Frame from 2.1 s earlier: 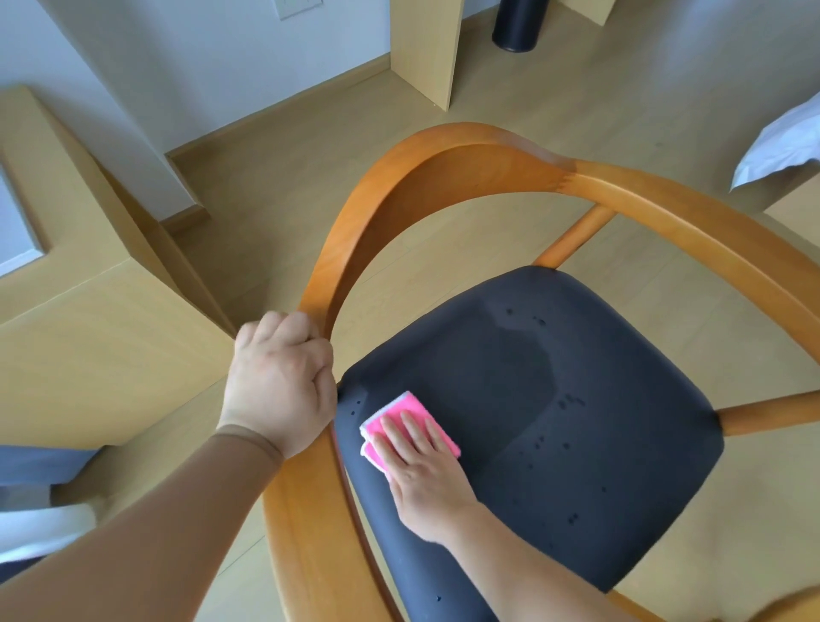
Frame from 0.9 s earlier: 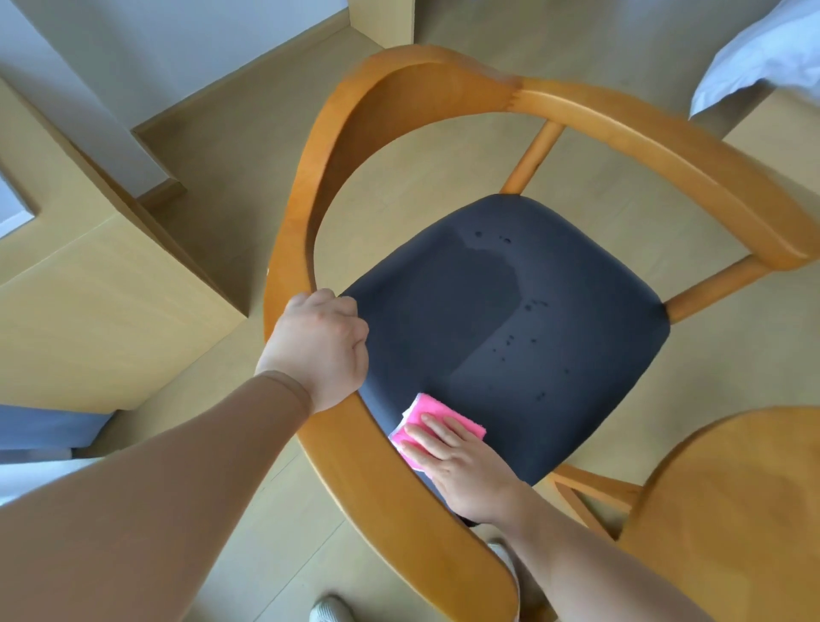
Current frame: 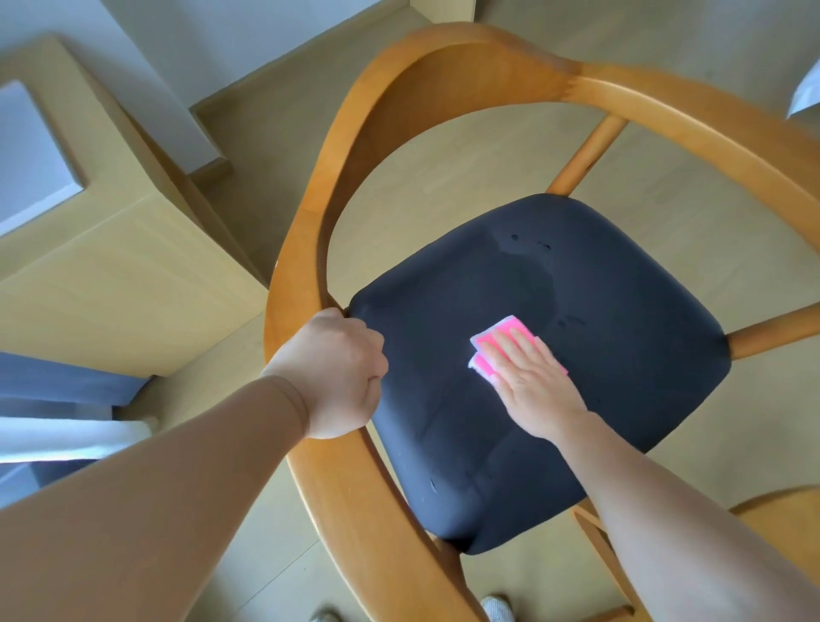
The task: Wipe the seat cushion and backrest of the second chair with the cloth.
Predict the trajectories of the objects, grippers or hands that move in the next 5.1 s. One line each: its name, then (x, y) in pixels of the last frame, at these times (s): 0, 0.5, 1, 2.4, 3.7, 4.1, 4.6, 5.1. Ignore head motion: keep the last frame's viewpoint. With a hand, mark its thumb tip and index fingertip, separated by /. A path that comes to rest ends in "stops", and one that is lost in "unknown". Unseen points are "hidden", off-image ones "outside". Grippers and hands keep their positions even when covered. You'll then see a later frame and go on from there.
pink cloth with white trim: (510, 351) (556, 354) (463, 473) (613, 394) (668, 325) (597, 353) (631, 294) (642, 261)
left hand: (372, 362)/(353, 386) (371, 362)/(353, 386) (382, 358)/(363, 385) (498, 327)/(489, 341) (524, 295)/(518, 308) (506, 278)/(500, 289) (505, 270)/(500, 281) (500, 269)/(504, 275)
right hand: (498, 368)/(484, 339) (540, 365)/(540, 328) (450, 518)/(429, 473) (591, 405)/(622, 374) (642, 336)/(664, 301) (578, 364)/(579, 325) (620, 300)/(625, 270) (647, 266)/(652, 251)

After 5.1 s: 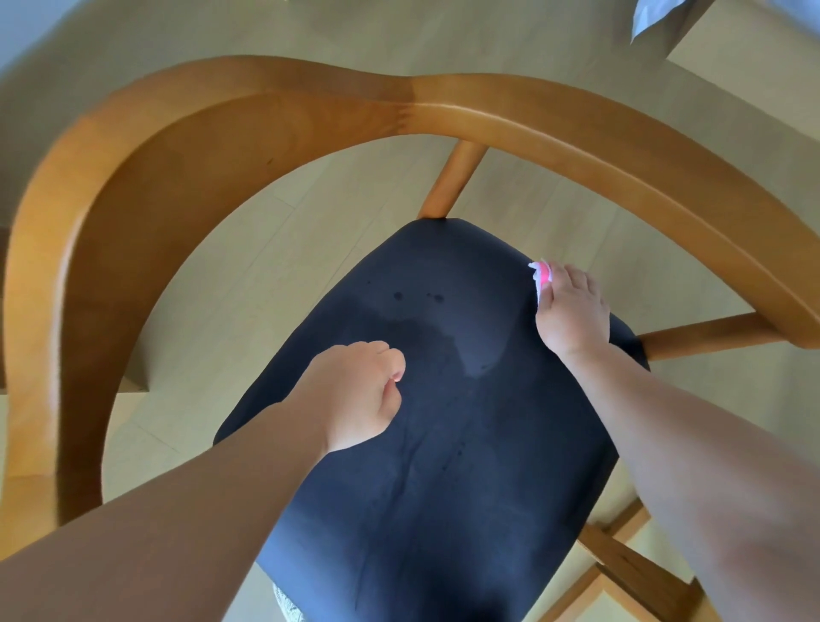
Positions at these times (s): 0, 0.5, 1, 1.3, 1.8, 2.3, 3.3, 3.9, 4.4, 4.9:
pink cloth with white trim: (543, 278) (476, 348) (449, 348) (470, 283) (489, 241) (372, 328) (406, 253) (387, 376) (369, 538) outside
left hand: (388, 374)/(395, 373) (352, 394)/(358, 397) (344, 384)/(330, 399) (342, 375)/(333, 387) (335, 370)/(328, 381) (304, 398)/(275, 422) (272, 404)/(250, 429) (265, 433)/(235, 461) (283, 547)/(257, 576) outside
right hand: (550, 285)/(550, 263) (466, 377)/(447, 328) (444, 371)/(428, 334) (470, 303)/(455, 263) (496, 245)/(489, 225) (365, 355)/(341, 323) (395, 269)/(379, 241) (384, 403)/(353, 371) (386, 563)/(332, 555) outside

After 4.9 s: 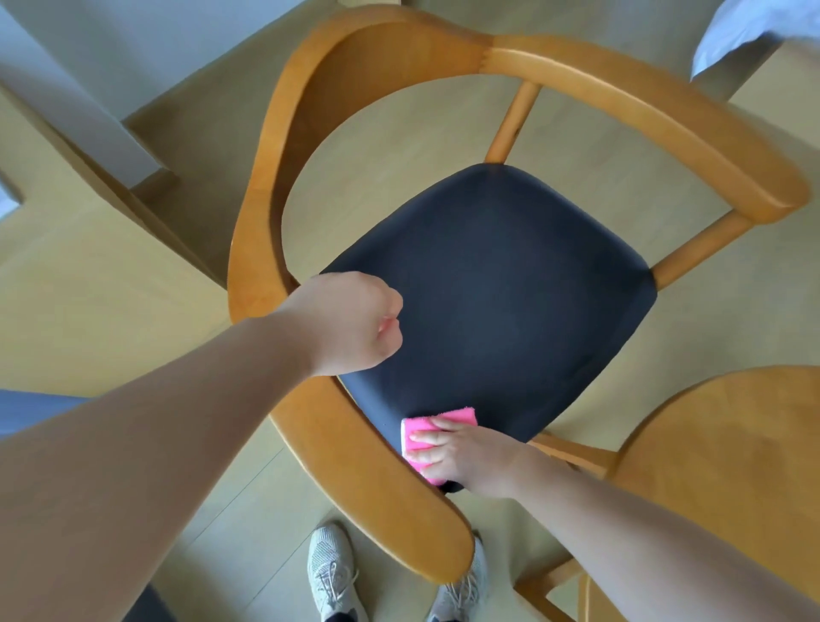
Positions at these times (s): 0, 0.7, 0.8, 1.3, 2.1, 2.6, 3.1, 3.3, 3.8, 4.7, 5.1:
pink cloth with white trim: (436, 441) (644, 195) hidden hidden (362, 462) (391, 514) (368, 507) (368, 498) (329, 443) (269, 317) (257, 247)
left hand: (389, 315)/(369, 333) (426, 106)/(367, 138) unknown
right hand: (439, 472)/(414, 459) (663, 143)/(572, 91) unknown

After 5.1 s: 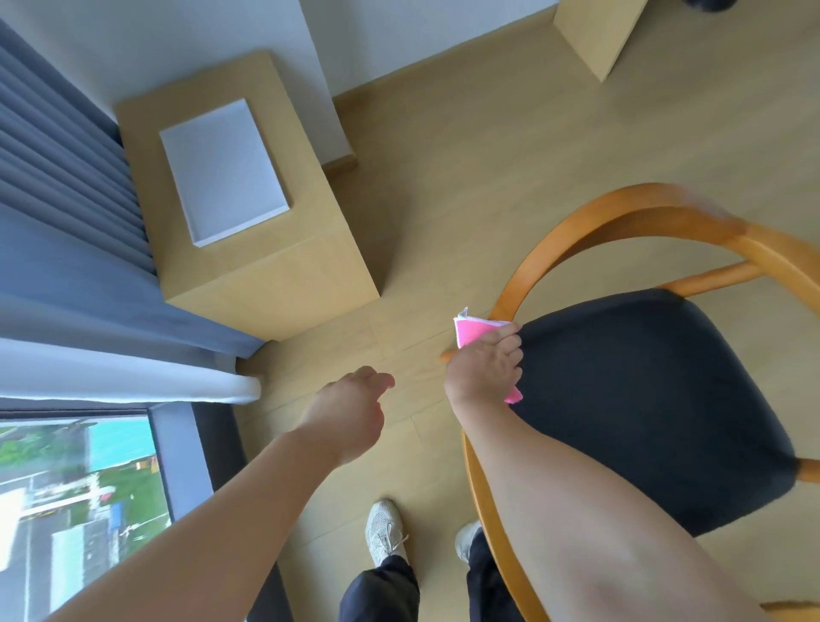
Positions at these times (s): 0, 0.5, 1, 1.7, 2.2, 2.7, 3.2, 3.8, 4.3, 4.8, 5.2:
pink cloth with white trim: (482, 344) (476, 360) (478, 361) (538, 264) (600, 227) (617, 219) (649, 217) (707, 243) (772, 270) outside outside
left hand: (371, 394)/(395, 371) (397, 364)/(417, 345) (409, 358)/(428, 339) (462, 291)/(480, 277) (518, 265)/(539, 253) (577, 258)/(599, 251) (620, 258)/(641, 255) (671, 276)/(690, 270) (723, 295)/(744, 289) (803, 332)/outside (801, 343)/outside
right hand: (464, 356)/(521, 326) (491, 378)/(476, 321) (509, 382)/(452, 368) (553, 269)/(519, 244) (605, 234)/(586, 193) (619, 225)/(611, 184) (648, 224)/(653, 180) (718, 253)/(729, 210) (771, 273)/(809, 239) outside outside

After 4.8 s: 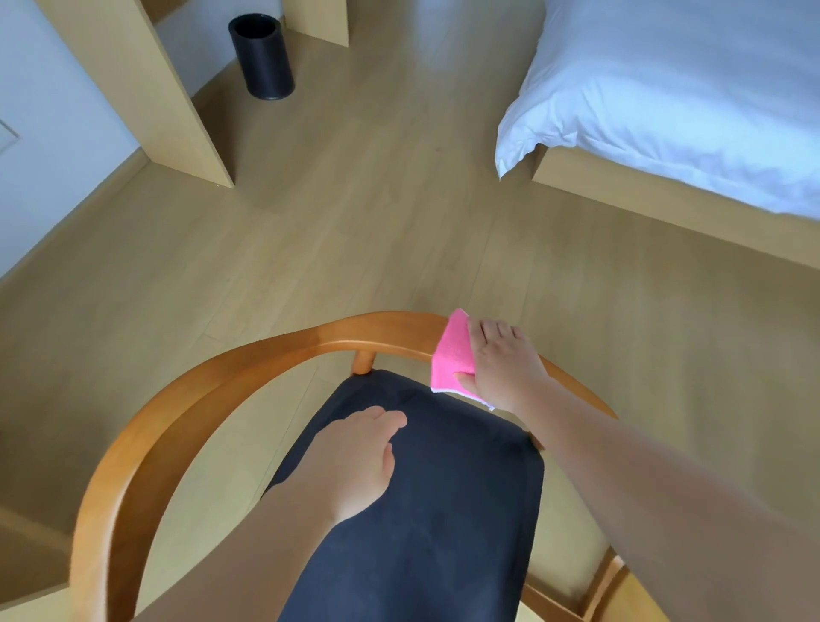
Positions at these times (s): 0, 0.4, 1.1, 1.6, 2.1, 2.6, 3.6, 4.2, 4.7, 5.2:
pink cloth with white trim: (456, 359) (463, 362) (545, 404) (594, 444) outside hidden (274, 515) (237, 393) (137, 610) (163, 498)
left hand: (394, 430)/(412, 402) (402, 437)/(417, 408) (458, 456)/(475, 430) (471, 473)/(491, 446) outside unknown
right hand: (454, 368)/(471, 312) (448, 374)/(467, 312) (528, 411)/(562, 356) (615, 478)/(616, 439) outside unknown

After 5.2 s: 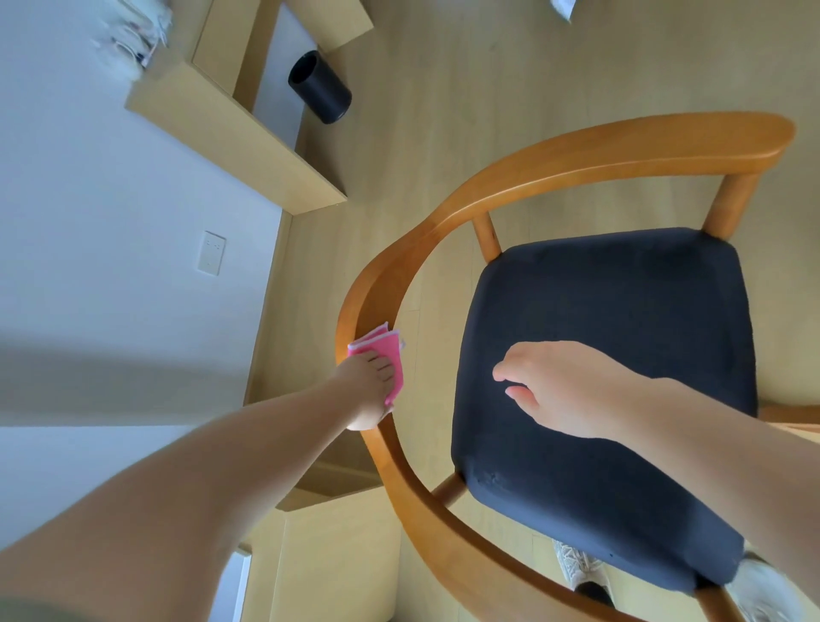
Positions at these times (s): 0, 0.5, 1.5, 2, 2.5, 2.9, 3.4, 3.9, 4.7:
pink cloth with white trim: (379, 359) (404, 258) (437, 452) (395, 343) hidden hidden hidden outside outside
left hand: (396, 400)/(400, 369) (403, 298)/(422, 265) (422, 442)/(426, 437) (360, 314)/(368, 338) unknown
right hand: (504, 379)/(502, 383) (506, 329)/(501, 329) (457, 371)/(461, 372) (476, 321)/(486, 337) unknown

